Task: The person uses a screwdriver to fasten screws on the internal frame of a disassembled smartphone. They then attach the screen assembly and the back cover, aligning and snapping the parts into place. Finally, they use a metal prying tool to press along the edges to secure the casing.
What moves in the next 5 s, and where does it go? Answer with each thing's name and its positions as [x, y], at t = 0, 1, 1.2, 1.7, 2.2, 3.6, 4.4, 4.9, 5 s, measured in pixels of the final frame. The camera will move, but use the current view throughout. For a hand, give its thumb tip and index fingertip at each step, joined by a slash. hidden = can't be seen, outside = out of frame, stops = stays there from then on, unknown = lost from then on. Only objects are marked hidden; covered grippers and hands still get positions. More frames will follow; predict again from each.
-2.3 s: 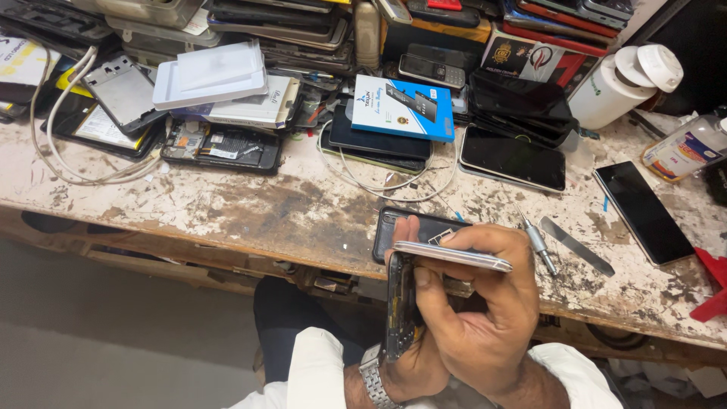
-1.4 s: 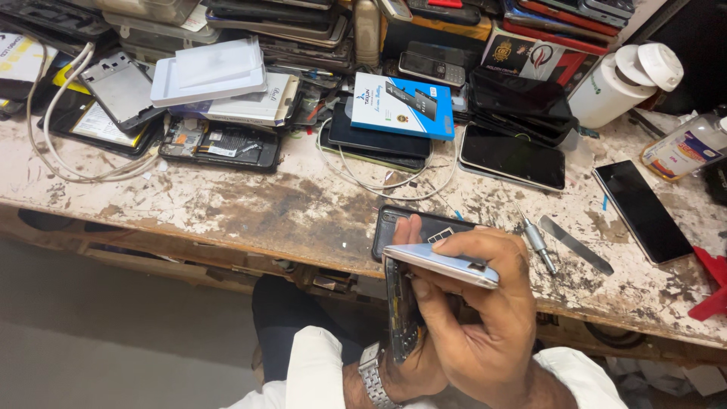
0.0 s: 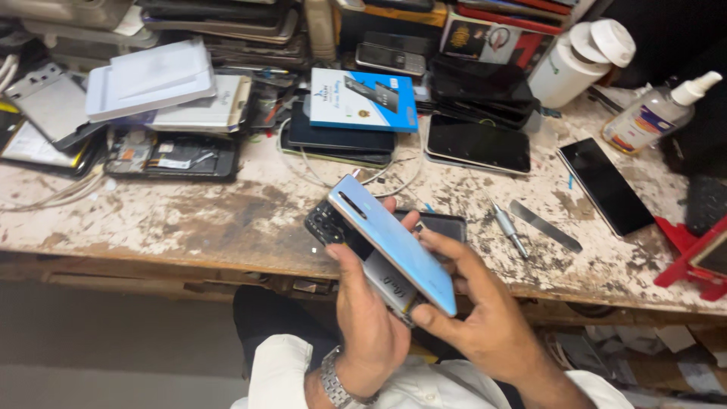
light blue phone back cover: [394, 244] [381, 277] [374, 292] [395, 313] [332, 312] [354, 300] [367, 294] stops
opened smartphone body with exposed battery: [366, 261] [406, 265] [404, 275] [424, 295] [364, 294] [387, 282] [393, 276] stops
tiny metal bracket: hidden [417, 244] [417, 244] [417, 244] [417, 244] [414, 237] [396, 238] hidden hidden
left hand: [327, 249]/[377, 202] [402, 256]/[351, 211] [401, 278]/[344, 215] [440, 335]/[349, 234] [366, 310]/[298, 234] [389, 296]/[325, 222] [401, 292]/[324, 218] [409, 296]/[326, 218] [409, 296]/[326, 218]
right hand: [410, 312]/[427, 238] [440, 359]/[422, 334] [457, 311]/[463, 261] [427, 265]/[422, 227] [472, 228]/[466, 213] [417, 241]/[421, 231] [404, 247]/[403, 232] [410, 261]/[398, 239] [406, 257]/[398, 238]

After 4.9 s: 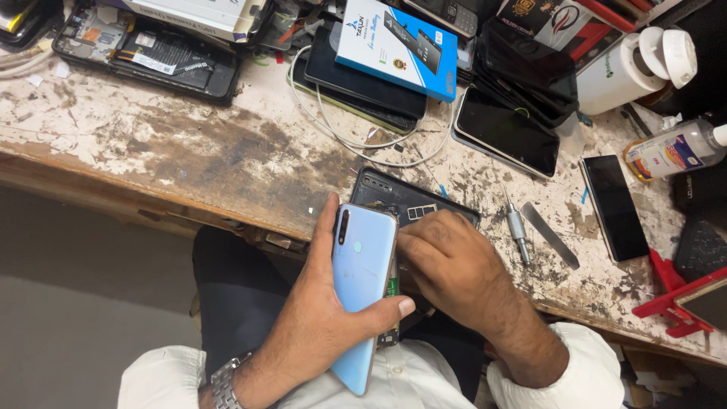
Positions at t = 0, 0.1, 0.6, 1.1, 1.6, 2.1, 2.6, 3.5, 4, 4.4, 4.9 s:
right hand: [405, 263]/[401, 239] [404, 258]/[401, 238] [404, 249]/[406, 236] [401, 254]/[403, 238] [402, 253]/[405, 238] [402, 245]/[406, 232] [403, 252]/[404, 238] [405, 253]/[405, 239] [406, 253]/[408, 239] [407, 255]/[409, 237] [416, 261]/[408, 241]

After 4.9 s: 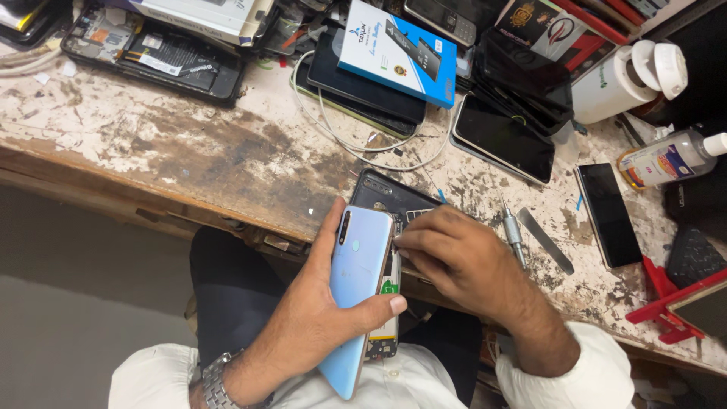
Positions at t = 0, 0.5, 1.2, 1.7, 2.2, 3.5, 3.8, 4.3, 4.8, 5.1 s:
light blue phone back cover: [356, 295] [356, 295] [355, 297] [356, 237] [377, 211] [375, 287] stops
opened smartphone body with exposed battery: [390, 284] [389, 283] [393, 284] [384, 250] hidden [411, 282] [411, 282] stops
tiny metal bracket: [394, 242] [395, 237] hidden hidden hidden hidden hidden [418, 239] [413, 236] [423, 234]
left hand: [394, 305]/[332, 198] [395, 304]/[331, 199] [394, 313]/[334, 197] [389, 269]/[358, 180] [400, 252]/[375, 169] [417, 300]/[364, 194] [417, 300]/[363, 193] [414, 297]/[357, 191] stops
right hand: [409, 260]/[402, 241] [409, 261]/[405, 236] [406, 247]/[410, 214] [419, 270]/[411, 250] [442, 262]/[428, 243] [429, 262]/[434, 244] [427, 260]/[434, 245] [427, 247]/[431, 235] [424, 249]/[421, 233] [425, 253]/[426, 241]

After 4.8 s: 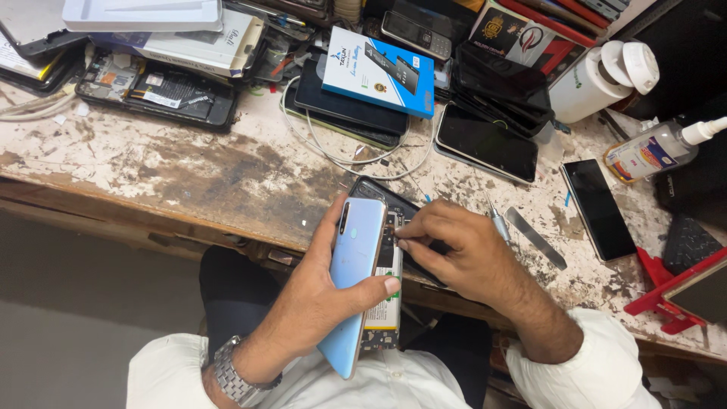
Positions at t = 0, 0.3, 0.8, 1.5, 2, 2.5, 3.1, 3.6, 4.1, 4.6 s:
light blue phone back cover: [352, 281] [356, 284] [354, 280] [352, 281] [352, 282] [353, 282] [359, 281] [365, 284] [367, 288] [363, 290]
opened smartphone body with exposed battery: [386, 274] [389, 276] [387, 272] [384, 274] [384, 275] [384, 275] [388, 278] [396, 277] [401, 275] [394, 229]
tiny metal bracket: [395, 236] [405, 234] [422, 230] [445, 225] [436, 224] [435, 227] [401, 242] hidden hidden hidden
left hand: [390, 286]/[339, 197] [394, 290]/[341, 197] [392, 288]/[333, 193] [390, 290]/[329, 193] [391, 291]/[331, 193] [391, 291]/[329, 193] [395, 298]/[333, 189] [398, 309]/[334, 190] [399, 316]/[336, 193] [398, 323]/[335, 192]
right hand: [407, 248]/[403, 233] [408, 252]/[408, 240] [427, 235]/[418, 214] [454, 226]/[456, 220] [448, 225]/[451, 215] [444, 228]/[452, 211] [408, 250]/[424, 242] [403, 268]/[409, 253] [411, 265]/[410, 246] [410, 254]/[426, 222]

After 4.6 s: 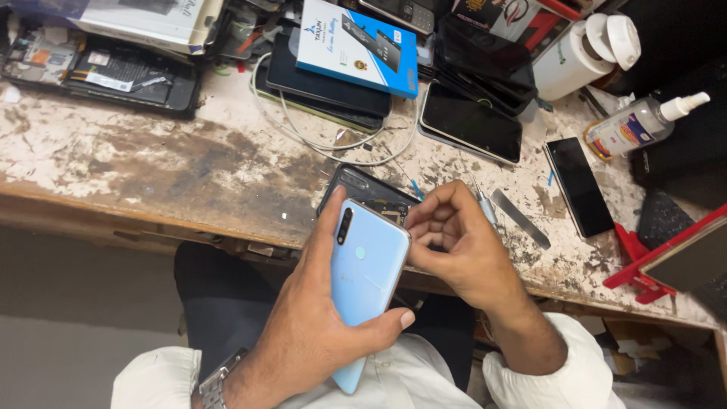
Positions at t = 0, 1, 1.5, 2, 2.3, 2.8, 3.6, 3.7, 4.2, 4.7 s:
light blue phone back cover: [365, 290] [359, 299] [344, 297] [345, 304] [326, 292] [320, 264] [328, 259] [329, 258] [330, 259] [337, 259]
opened smartphone body with exposed battery: [392, 222] [381, 237] [382, 279] [384, 285] [368, 274] [361, 251] [368, 245] stops
silver precision screwdriver: [486, 207] [486, 207] [486, 207] [486, 207] [486, 207] [491, 200] [506, 249] [494, 256] [480, 260] [451, 224]
left hand: [402, 321]/[328, 186] [396, 341]/[323, 203] [390, 331]/[315, 195] [388, 336]/[321, 203] [368, 305]/[307, 195] [357, 264]/[301, 178] [368, 260]/[306, 173] [367, 262]/[305, 173] [369, 264]/[303, 174] [377, 264]/[306, 174]
right hand: [407, 245]/[423, 212] [392, 248]/[395, 217] [390, 241]/[396, 207] [393, 243]/[394, 210] [459, 213]/[470, 190] [490, 213]/[487, 202] [489, 261]/[530, 239] [478, 267]/[513, 246] [469, 271]/[496, 254] [443, 233]/[476, 218]

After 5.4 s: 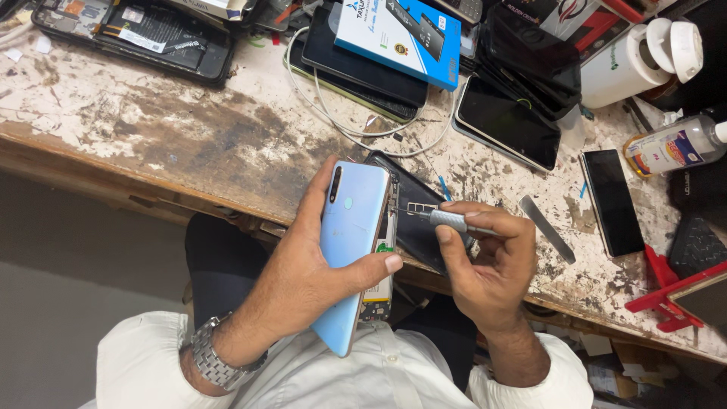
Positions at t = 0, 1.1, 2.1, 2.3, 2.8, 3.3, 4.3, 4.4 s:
light blue phone back cover: [349, 252] [359, 256] [348, 180] [350, 176] [349, 174] [351, 171] [337, 223] [333, 248]
opened smartphone body with exposed battery: [385, 243] [386, 255] [375, 185] [379, 181] [375, 179] [378, 177] [372, 235] [373, 256]
silver precision screwdriver: [453, 220] [436, 232] hidden hidden hidden hidden [562, 230] [580, 231]
left hand: [392, 263]/[328, 159] [402, 268]/[329, 158] [381, 186]/[352, 123] [381, 184]/[354, 122] [380, 183]/[355, 122] [377, 180]/[357, 121] [369, 233]/[337, 163] [366, 253]/[333, 177]
right hand: [445, 229]/[475, 218] [431, 237]/[445, 225] [413, 208]/[409, 187] [412, 204]/[408, 186] [416, 208]/[409, 192] [412, 209]/[405, 199] [511, 234]/[513, 223] [531, 244]/[535, 235]

